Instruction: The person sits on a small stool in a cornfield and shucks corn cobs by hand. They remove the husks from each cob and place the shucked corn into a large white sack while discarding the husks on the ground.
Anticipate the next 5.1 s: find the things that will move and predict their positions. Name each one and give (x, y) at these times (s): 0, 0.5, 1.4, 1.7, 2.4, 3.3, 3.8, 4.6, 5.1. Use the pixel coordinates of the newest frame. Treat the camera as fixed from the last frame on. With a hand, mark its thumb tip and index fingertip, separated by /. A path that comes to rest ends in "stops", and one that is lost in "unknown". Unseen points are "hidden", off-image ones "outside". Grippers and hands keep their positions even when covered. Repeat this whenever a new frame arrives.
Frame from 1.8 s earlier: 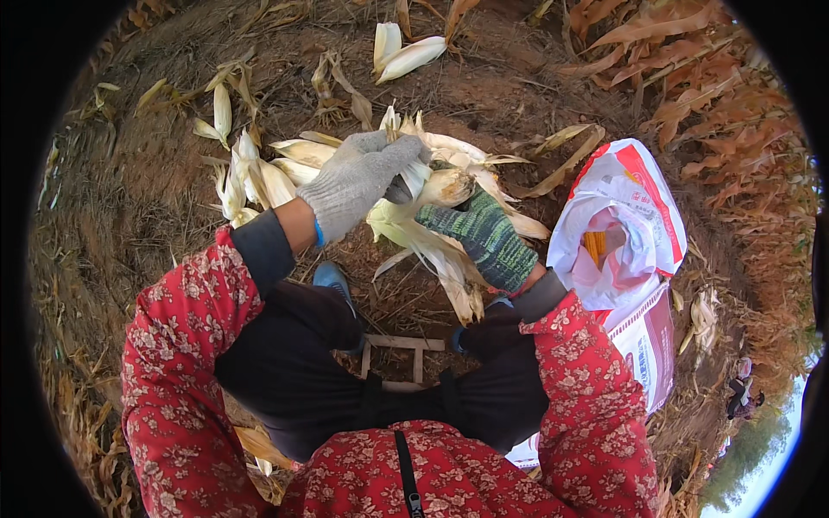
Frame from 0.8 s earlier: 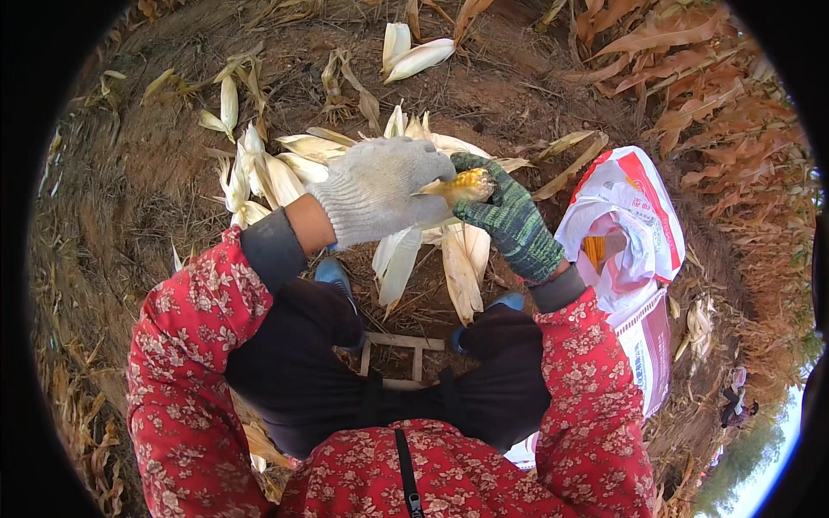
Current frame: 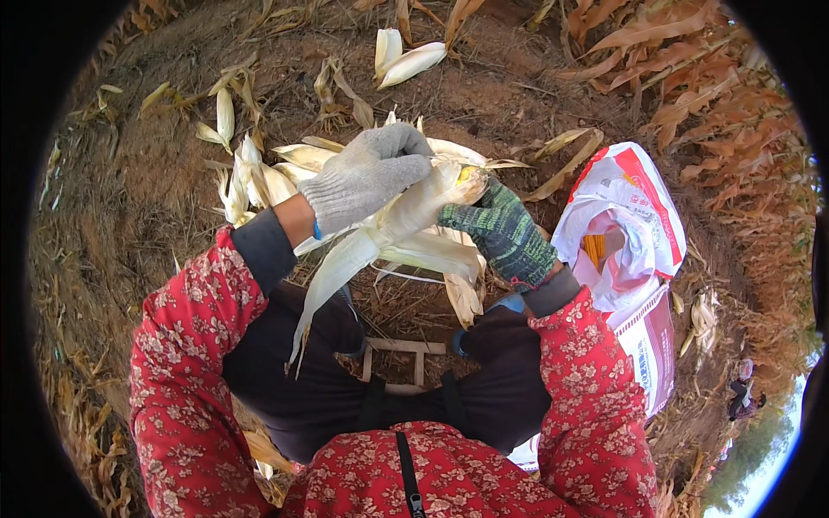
yellow corn cob: (438, 194) (439, 203) (493, 174) (476, 186) (450, 201) (487, 178) (479, 184) (458, 192) (490, 184)
left hand: (428, 167)/(425, 163) (440, 179)/(431, 176) (380, 265)/(376, 257) (385, 168)/(381, 163) (440, 201)/(429, 188) (416, 280)/(417, 271) (422, 204)/(410, 192) (424, 194)/(418, 187) (340, 245)/(336, 236)
right hand: (440, 211)/(440, 176) (432, 221)/(430, 183) (493, 188)/(492, 154) (475, 209)/(479, 159) (446, 232)/(449, 185) (501, 188)/(499, 159) (464, 202)/(487, 164) (435, 214)/(449, 179) (502, 183)/(508, 173)

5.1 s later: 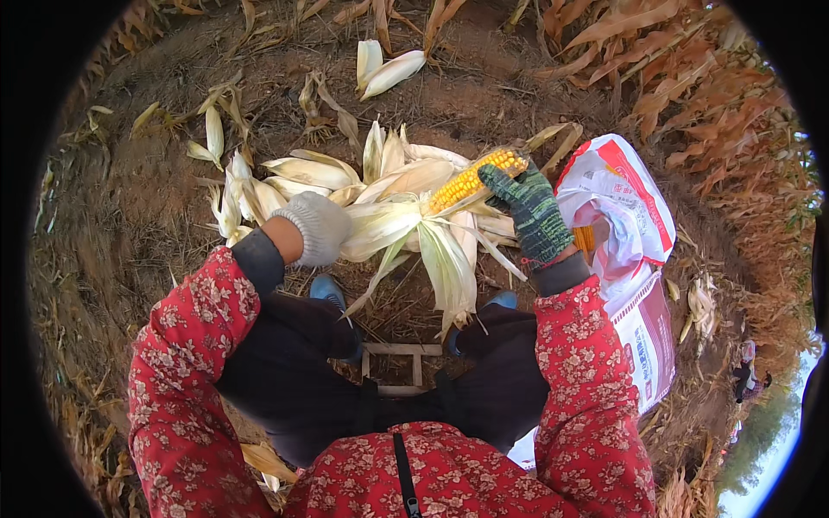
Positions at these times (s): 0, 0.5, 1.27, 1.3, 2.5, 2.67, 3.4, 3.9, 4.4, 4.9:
yellow corn cob: (473, 183) (461, 164) (399, 273) (398, 274) (418, 315) (420, 316) (391, 276) (405, 309) (406, 183) (430, 174)
left hand: (332, 251)/(329, 243) (412, 212)/(405, 167) (350, 236)/(361, 226) (348, 237)/(359, 228) (367, 265)/(390, 230) (378, 272)/(406, 233) (337, 225)/(372, 202) (369, 248)/(393, 217) (336, 209)/(346, 179) (361, 204)/(368, 168)
right hand: (484, 180)/(490, 171) (474, 165)/(477, 145) (413, 279)/(393, 249) (414, 283)/(391, 255) (381, 283)/(388, 251) (393, 285)/(388, 260) (435, 248)/(416, 238) (401, 278)/(383, 254) (418, 282)/(419, 252) (453, 195)/(458, 177)

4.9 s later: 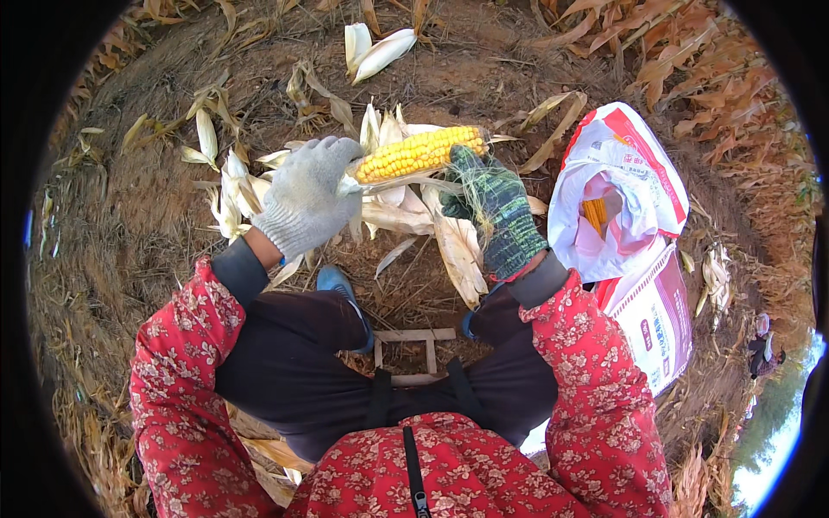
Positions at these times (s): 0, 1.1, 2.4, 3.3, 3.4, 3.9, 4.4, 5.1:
yellow corn cob: (420, 154) (431, 143) (420, 111) (421, 117) (424, 128) (414, 122) (390, 102) (406, 140)
greenish-white corn husk bunch: hidden hidden (347, 249) (326, 276) (335, 278) (324, 280) (295, 278) (310, 292)
left hand: (350, 193)/(354, 154) (361, 186)/(361, 149) (376, 180)/(387, 159) (356, 231)/(364, 203) (366, 206)/(373, 178) (349, 212)/(359, 193) (318, 209)/(329, 185) (336, 220)/(356, 193)
right hand: (447, 174)/(452, 155) (441, 187)/(439, 170) (476, 147)/(464, 130) (458, 151)/(435, 130) (432, 155)/(424, 127) (418, 212)/(402, 193) (442, 182)/(427, 159) (435, 170)/(439, 176)

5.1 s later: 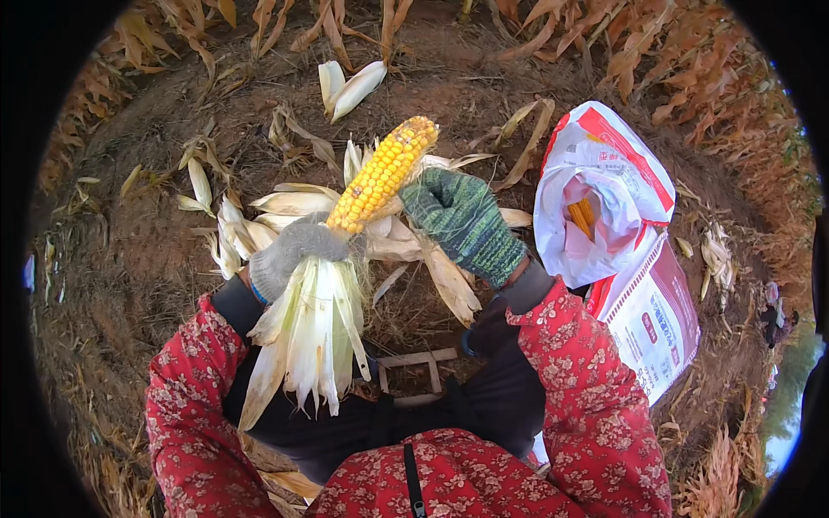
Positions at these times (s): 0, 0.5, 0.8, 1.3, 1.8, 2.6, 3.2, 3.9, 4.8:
yellow corn cob: (382, 175) (366, 155) (387, 181) (383, 201) (360, 161) (388, 199) (399, 206) (391, 226) (585, 219)
greenish-white corn husk bunch: (308, 324) (295, 318) (315, 323) (323, 326) (307, 329) (294, 340) (325, 320) (327, 270) (201, 330)
left hand: (326, 256)/(342, 230) (313, 261)/(321, 237) (337, 257)/(349, 218) (352, 278)/(356, 242) (310, 232)/(343, 213) (328, 253)/(352, 229) (363, 273)/(360, 244) (339, 203)/(327, 190) (274, 281)/(272, 256)
right hand: (409, 201)/(414, 205) (424, 188)/(413, 180) (438, 167)/(429, 162) (426, 177)/(425, 179) (410, 282)/(407, 252) (398, 280)/(374, 269) (396, 211)/(397, 193) (373, 262)/(385, 200) (565, 223)/(560, 223)

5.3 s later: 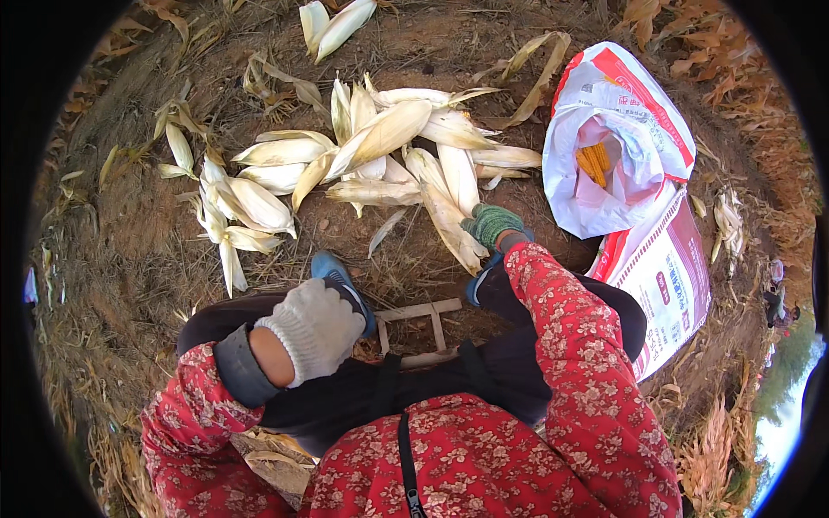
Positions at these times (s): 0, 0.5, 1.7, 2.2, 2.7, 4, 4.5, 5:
cream corn husk bunch: (228, 237) (228, 237) (212, 282) (208, 247) stops
tan unhusked corn ear: (453, 231) (411, 246) (402, 252) stops
cream unhusked corn ear: (260, 206) (260, 206) (260, 206) (257, 202) (329, 207) stops
white unhusked corn ear: (215, 179) (215, 179) (215, 179) (215, 179) (214, 177) (308, 125) stops
large yellowish unhusked corn ear: (179, 148) (179, 148) (179, 148) (179, 148) (179, 148) (195, 141) (276, 118) (273, 119)
white unhusked corn ear: (345, 26) (345, 26) (345, 26) (345, 26) (345, 26) (345, 26) (350, 26) (313, 36)
left hand: (346, 349)/(338, 331) (351, 347)/(351, 339) (203, 295)/(203, 300) (272, 224)/(254, 213) (236, 194)/(212, 195) (235, 167)/(234, 158) (327, 170)/(330, 154) (324, 171)/(325, 154)
right hand: (464, 223)/(478, 216) (433, 269)/(439, 260) (402, 260)/(399, 232) (404, 259)/(403, 231) (397, 242)/(398, 221) (372, 96)/(369, 95) (331, 49)/(329, 54) (345, 36)/(339, 51)

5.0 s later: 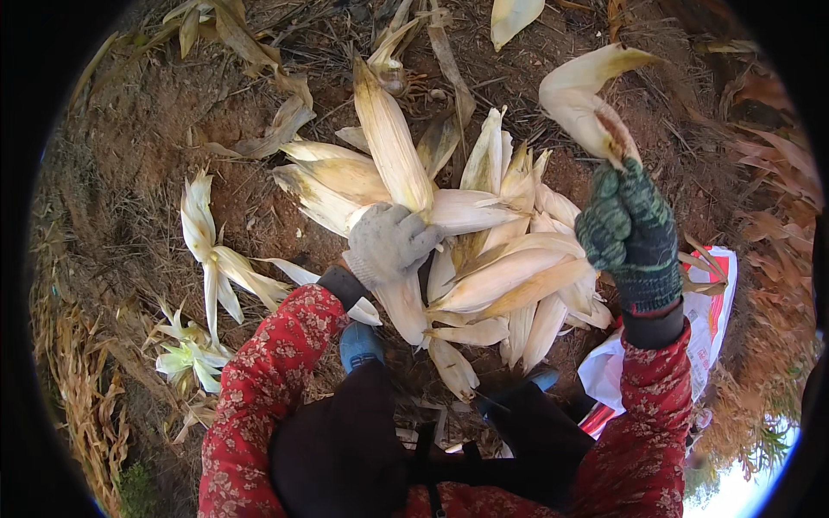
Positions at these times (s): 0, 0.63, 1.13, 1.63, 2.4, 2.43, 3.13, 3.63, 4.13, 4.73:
large yellowish unhusked corn ear: (392, 140) (375, 192) outside (523, 501) outside outside outside outside (630, 499) (598, 506)
white unhusked corn ear: (587, 104) (502, 299) stops
left hand: (421, 250)/(437, 233) (341, 229)/(331, 206) outside outside/(514, 502) (525, 512)/(520, 491) (526, 513)/(522, 493) outside outside (451, 515)/(452, 499) (543, 502)/(541, 487)
right hand: (628, 172)/(602, 191) (537, 475)/(530, 449) (545, 479)/(498, 457) (484, 505)/(498, 459) outside/(486, 490) outside/(488, 492) (534, 517)/(514, 514) (545, 503)/(529, 478) (645, 459)/(652, 426) (576, 495)/(596, 470)

